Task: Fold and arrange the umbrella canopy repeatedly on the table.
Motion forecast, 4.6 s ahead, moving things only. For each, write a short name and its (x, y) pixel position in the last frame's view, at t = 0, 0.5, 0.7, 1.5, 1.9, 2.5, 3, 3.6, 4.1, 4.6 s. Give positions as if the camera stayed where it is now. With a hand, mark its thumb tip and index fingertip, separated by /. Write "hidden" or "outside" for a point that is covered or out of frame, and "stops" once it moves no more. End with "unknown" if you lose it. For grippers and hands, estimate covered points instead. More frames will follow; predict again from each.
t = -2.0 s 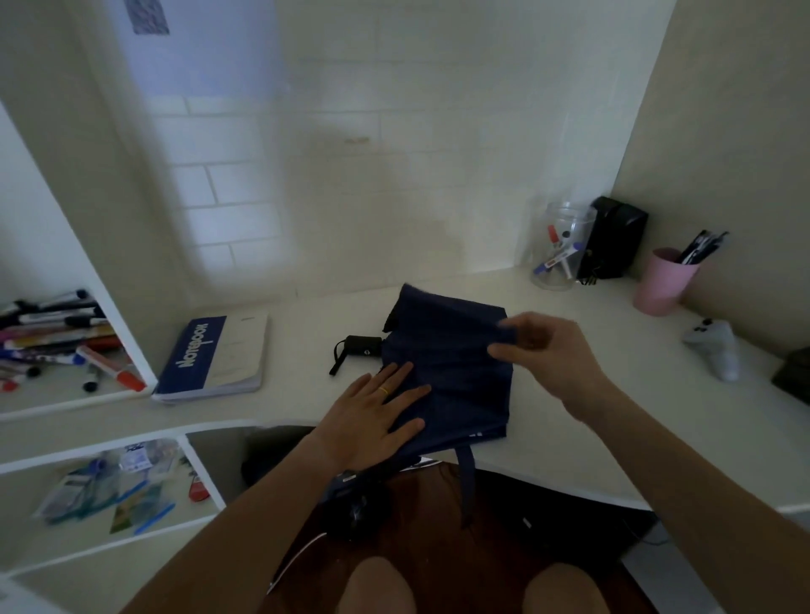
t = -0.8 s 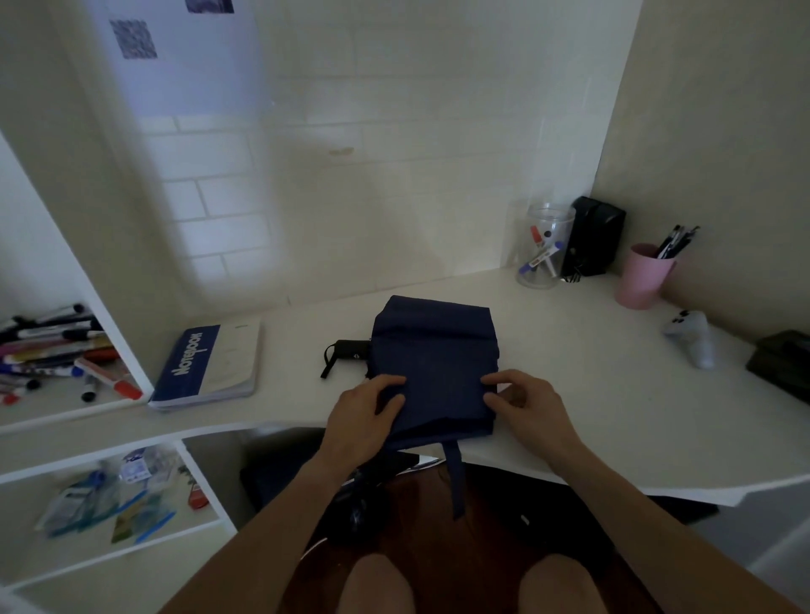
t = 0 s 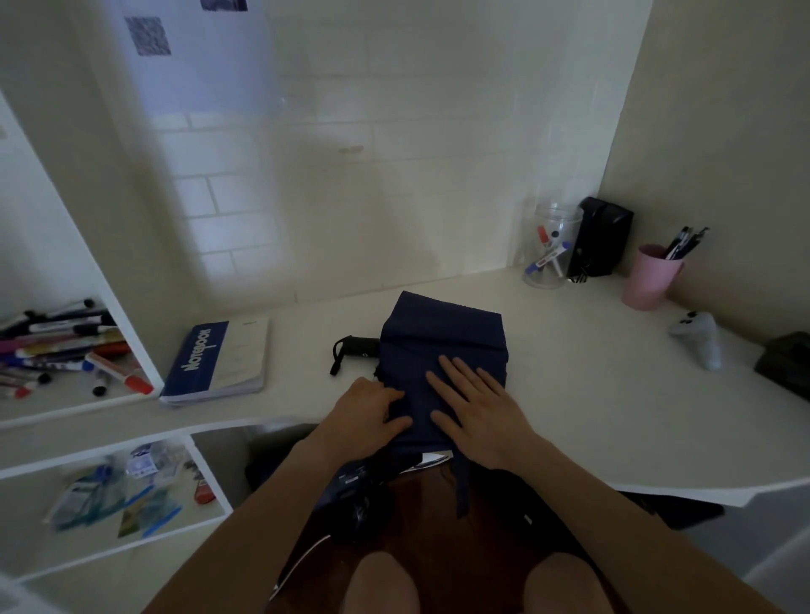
navy blue folding umbrella: (440, 362) (439, 363) (442, 364) (437, 365) (437, 377) (443, 379) (441, 385) (442, 385) (436, 388) (439, 377)
left hand: (410, 417)/(403, 398) (422, 405)/(421, 374) (418, 411)/(417, 373) (418, 410)/(416, 373) (419, 412)/(415, 371) (420, 379)/(400, 372) (415, 409)/(406, 367) (420, 418)/(402, 387) (407, 445)/(414, 387) (438, 417)/(447, 383)
right hand: (435, 408)/(434, 372) (437, 414)/(440, 369) (474, 421)/(469, 376) (469, 314)/(470, 290) (492, 378)/(494, 374) (491, 431)/(492, 426) (496, 426)/(495, 414) (482, 407)/(472, 406) (453, 426)/(447, 384) (455, 428)/(445, 390)

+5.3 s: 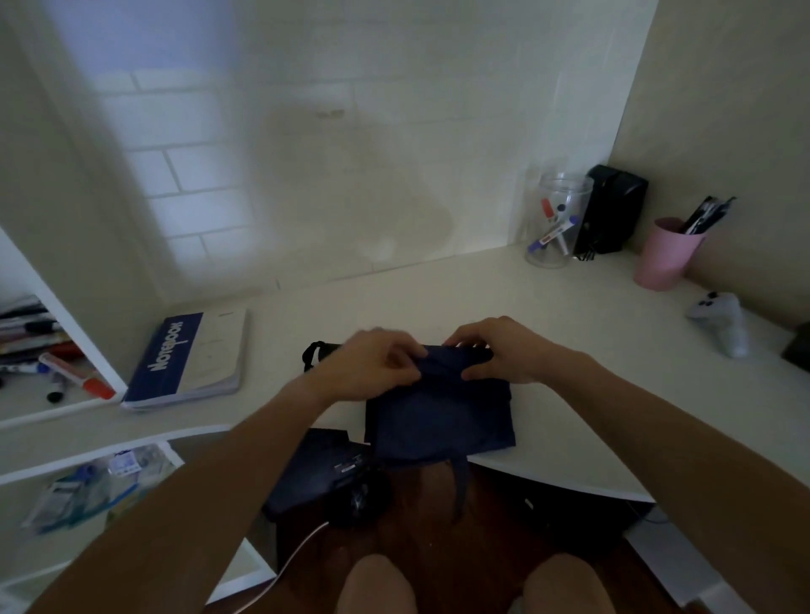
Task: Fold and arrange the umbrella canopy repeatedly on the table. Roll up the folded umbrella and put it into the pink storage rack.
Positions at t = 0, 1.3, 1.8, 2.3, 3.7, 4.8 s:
navy blue folding umbrella: (438, 387) (447, 387) (449, 386) (450, 393) (464, 415) (483, 308)
left hand: (419, 368)/(424, 358) (424, 373)/(427, 348) (438, 378)/(440, 351) (451, 385)/(448, 364) (457, 426)/(473, 395) (519, 281)/(499, 291)
right hand: (462, 378)/(446, 351) (471, 366)/(466, 354) (483, 391)/(474, 358) (500, 405)/(488, 388) (507, 409)/(505, 400) (492, 374)/(508, 333)

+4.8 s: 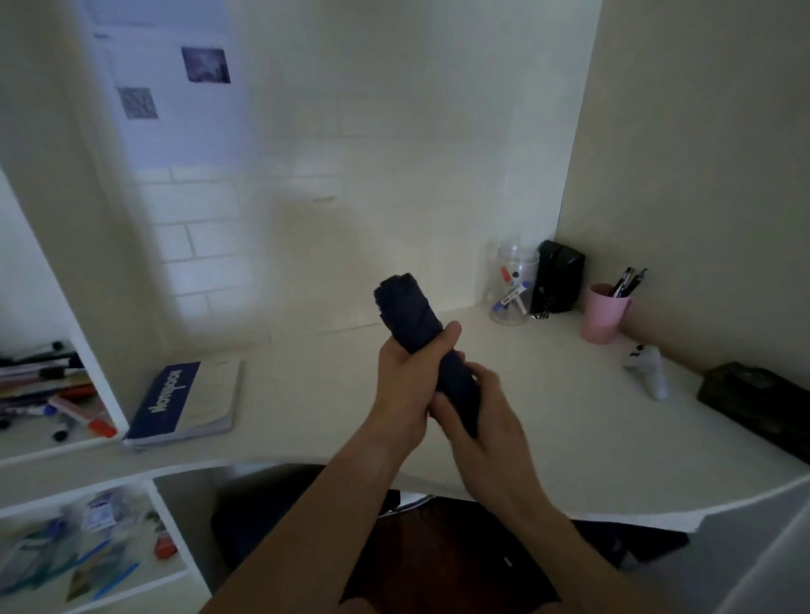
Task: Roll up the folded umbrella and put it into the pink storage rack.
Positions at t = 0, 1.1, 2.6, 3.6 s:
navy blue folding umbrella: (434, 349) (423, 363) outside outside
left hand: (460, 329)/(447, 337) (457, 311)/(451, 338) outside outside
right hand: (438, 396)/(455, 369) (496, 413)/(492, 476) unknown

